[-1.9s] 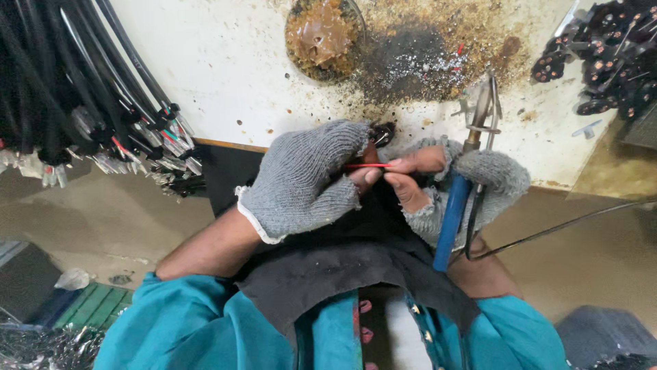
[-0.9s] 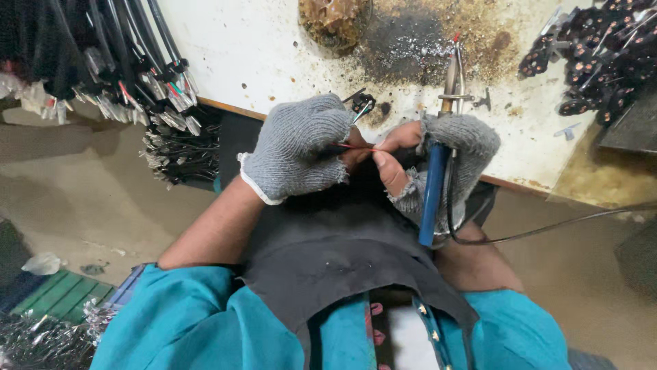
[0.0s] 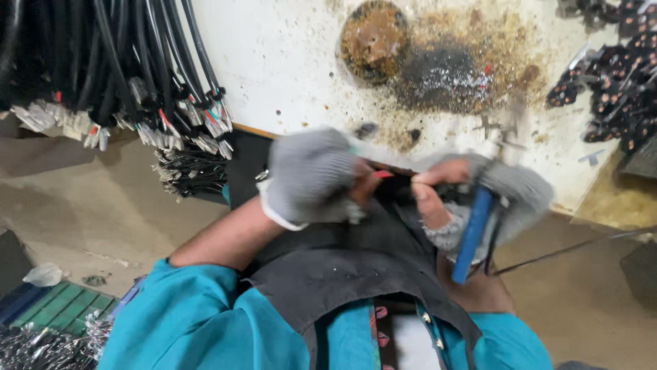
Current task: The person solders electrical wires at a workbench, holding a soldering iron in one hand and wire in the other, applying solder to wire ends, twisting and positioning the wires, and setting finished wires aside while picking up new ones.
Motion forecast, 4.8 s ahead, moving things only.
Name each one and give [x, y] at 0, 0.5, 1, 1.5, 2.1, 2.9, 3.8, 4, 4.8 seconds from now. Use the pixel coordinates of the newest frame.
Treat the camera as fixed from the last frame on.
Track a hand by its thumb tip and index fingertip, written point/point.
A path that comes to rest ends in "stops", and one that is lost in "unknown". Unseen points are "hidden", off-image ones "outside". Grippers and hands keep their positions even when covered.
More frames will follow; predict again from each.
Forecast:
blue-handled soldering iron: [486, 192] [497, 165] [492, 171] [487, 174] [433, 184] [435, 179] [427, 222] [419, 221] [413, 217]
black cable with plug insert attached: [364, 173] [290, 59] [291, 55] [296, 126] [382, 188] [382, 142] [386, 142] stops
left hand: [376, 170]/[360, 162] [322, 64]/[307, 68] [324, 56]/[308, 60] [333, 116]/[316, 115] [375, 210]/[375, 191] [369, 164]/[374, 138] [379, 157]/[381, 139] [377, 165]/[384, 139] [382, 163]/[387, 137]
right hand: [416, 175]/[430, 171] [430, 136]/[451, 139] [425, 144]/[447, 146] [422, 148]/[456, 146] [402, 167]/[400, 160] [397, 156]/[405, 146] [397, 209]/[409, 198] [410, 192]/[412, 217] [400, 193]/[403, 216]

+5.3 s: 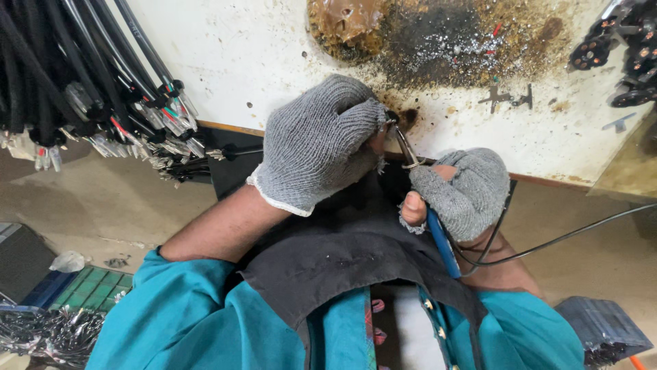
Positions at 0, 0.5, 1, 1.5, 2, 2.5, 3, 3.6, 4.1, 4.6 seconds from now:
blue-handled soldering iron: [429, 202] [415, 208] [415, 203] [422, 215] [423, 216] [425, 213] [488, 195] [482, 144] [451, 139] [517, 156]
black cable with plug insert attached: [384, 121] [384, 122] [385, 122] [385, 120] [385, 120] [384, 119] [385, 119] [387, 118] [322, 133] hidden
left hand: [376, 140]/[377, 119] [380, 138]/[374, 121] [377, 144]/[376, 117] [377, 144]/[374, 120] [375, 149]/[375, 119] [376, 143]/[376, 115] [377, 140]/[376, 117] [372, 135]/[363, 127] [306, 157]/[302, 128] unknown
right hand: [407, 192]/[416, 178] [397, 176]/[400, 198] [397, 187]/[402, 205] [398, 190]/[413, 200] [407, 194]/[417, 207] [398, 193]/[406, 191] [463, 171]/[471, 162] [414, 130]/[468, 106] [406, 126]/[428, 120] [455, 132]/[536, 126]

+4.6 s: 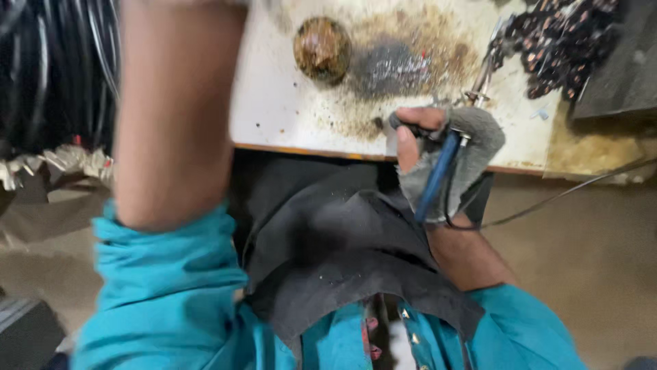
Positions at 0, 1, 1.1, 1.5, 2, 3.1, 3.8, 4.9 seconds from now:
blue-handled soldering iron: [455, 139] [590, 86] [594, 102] [435, 144] [428, 178] [410, 138] [428, 140] [467, 176]
black plug insert with pins: hidden [525, 57] [538, 55] [370, 155] [367, 159] [327, 167] [377, 125] [374, 130]
right hand: [407, 129]/[461, 114] [533, 61]/[564, 63] [535, 66]/[581, 65] [383, 155]/[420, 131] [371, 171]/[383, 153] [362, 127]/[371, 109] [385, 133]/[405, 133] [379, 182]/[394, 175]

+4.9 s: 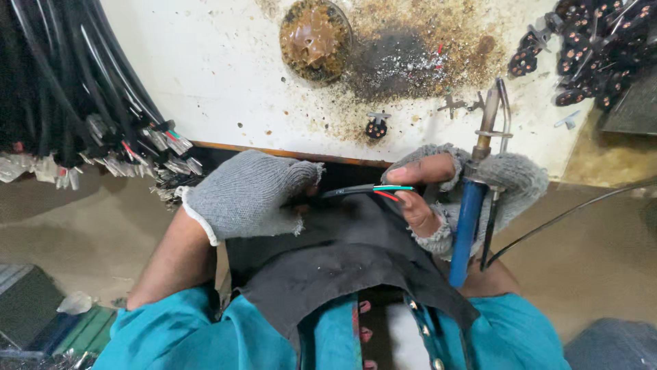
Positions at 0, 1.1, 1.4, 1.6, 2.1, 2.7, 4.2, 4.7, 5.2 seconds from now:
blue-handled soldering iron: [476, 185] [464, 169] [456, 167] [456, 164] [476, 182] [422, 165] [418, 211] [415, 208] [424, 209]
black cable with red, green and white wires: [349, 190] [347, 165] [350, 166] [349, 164] [294, 185] [253, 77] [354, 149] stops
left hand: [294, 222]/[303, 193] [360, 168]/[354, 163] [369, 170]/[360, 162] [367, 175]/[356, 161] [326, 152]/[311, 156] [284, 70]/[269, 82] [356, 166]/[348, 139] [358, 163]/[356, 133] [360, 165]/[355, 134]
right hand: [379, 185]/[395, 178] [389, 169]/[401, 161] [388, 157]/[401, 151] [390, 156]/[402, 150] [401, 149]/[416, 145] [370, 146]/[399, 146] [391, 202]/[395, 188] [391, 196]/[397, 194] [392, 202]/[402, 183]

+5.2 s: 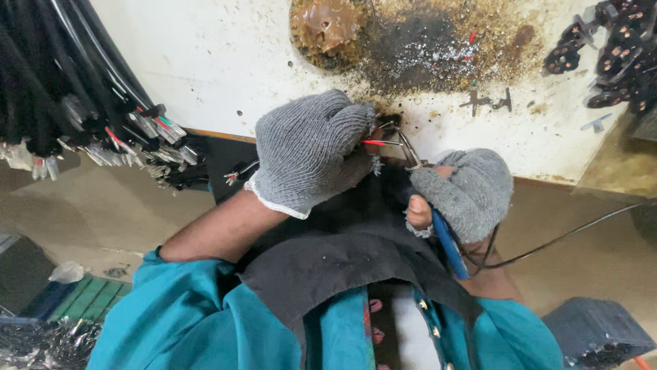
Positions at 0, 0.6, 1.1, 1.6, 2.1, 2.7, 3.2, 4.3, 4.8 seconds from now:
blue-handled soldering iron: [433, 206] [420, 206] [428, 203] [478, 154] [466, 144] [481, 162] [483, 160] [500, 155] [489, 158]
black cable with red, green and white wires: [366, 141] [368, 141] [370, 138] [373, 133] [374, 134] [374, 141] [378, 142] [252, 33] [242, 29]
black plug insert with pins: [388, 123] [388, 123] [388, 123] [388, 122] [394, 120] [392, 117] [392, 100] outside outside
left hand: [369, 156]/[366, 123] [369, 156]/[366, 127] [370, 151]/[374, 114] [373, 141]/[369, 120] [373, 148]/[365, 124] [374, 151]/[370, 132] [376, 162]/[378, 135] [282, 43]/[262, 50] [274, 33]/[259, 38]
right hand: [400, 196]/[412, 177] [398, 179]/[414, 205] [404, 191]/[414, 179] [432, 152]/[460, 139] [406, 121]/[449, 116] [403, 144]/[423, 133] [404, 154]/[481, 138] [430, 128]/[506, 131] [422, 119]/[447, 122]

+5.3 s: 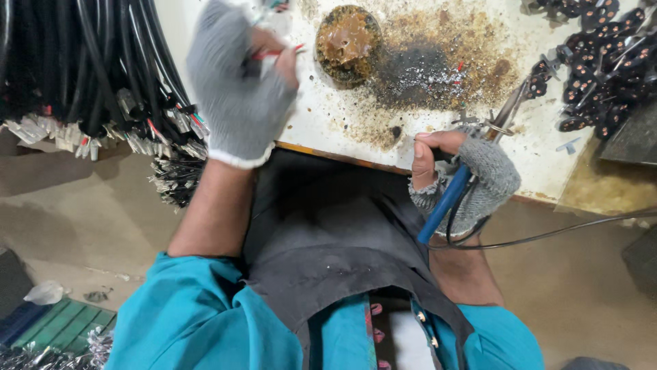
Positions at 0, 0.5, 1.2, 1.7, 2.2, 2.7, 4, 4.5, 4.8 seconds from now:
blue-handled soldering iron: [466, 173] [460, 190] [419, 175] [419, 174] [414, 212] [405, 216] [413, 214] [419, 213] [575, 172]
black cable with red, green and white wires: [262, 53] [361, 180] [364, 138] stops
black plug insert with pins: [277, 4] [402, 157] [374, 138] stops
left hand: [299, 60]/[282, 65] [384, 206]/[371, 196] [357, 160]/[354, 142] [362, 153]/[352, 142] [363, 152]/[356, 138] [366, 154]/[360, 138] [367, 148]/[362, 132] [365, 153]/[360, 133] [365, 146]/[357, 136]
right hand: [417, 138]/[425, 144] [395, 162]/[411, 149] [377, 153]/[390, 137] [374, 166]/[390, 137] [389, 202]/[395, 188] [385, 208]/[387, 196] [389, 204]/[393, 186] [393, 200]/[408, 180] [513, 165]/[562, 152]

